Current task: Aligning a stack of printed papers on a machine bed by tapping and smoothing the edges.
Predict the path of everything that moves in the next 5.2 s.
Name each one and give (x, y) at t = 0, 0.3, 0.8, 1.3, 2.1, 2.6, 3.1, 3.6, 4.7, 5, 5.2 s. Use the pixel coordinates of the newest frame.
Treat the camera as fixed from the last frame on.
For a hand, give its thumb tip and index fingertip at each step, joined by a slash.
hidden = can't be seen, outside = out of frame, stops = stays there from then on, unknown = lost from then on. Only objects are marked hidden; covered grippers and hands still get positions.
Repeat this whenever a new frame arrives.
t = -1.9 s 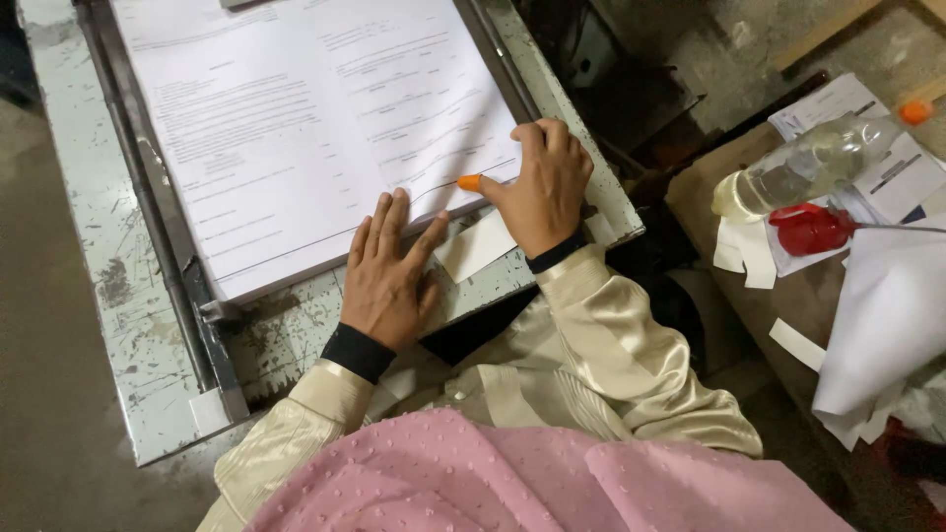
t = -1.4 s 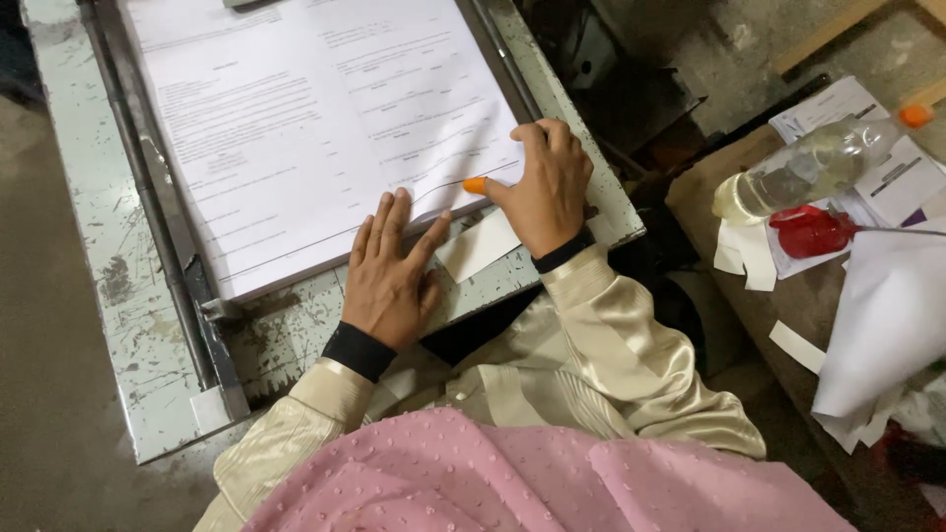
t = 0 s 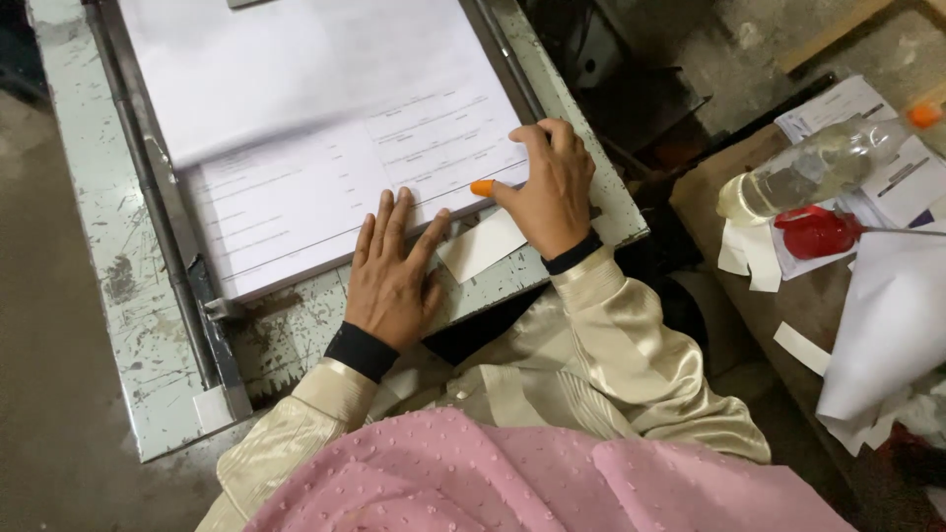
right hand: (492, 190)/(514, 142) (478, 186)/(519, 143) (489, 186)/(516, 138) (490, 190)/(515, 141) (484, 188)/(517, 139) (482, 188)/(514, 138) (480, 189)/(515, 137) (486, 189)/(516, 141) (476, 187)/(516, 143) (485, 187)/(516, 137) (471, 189)/(515, 139)

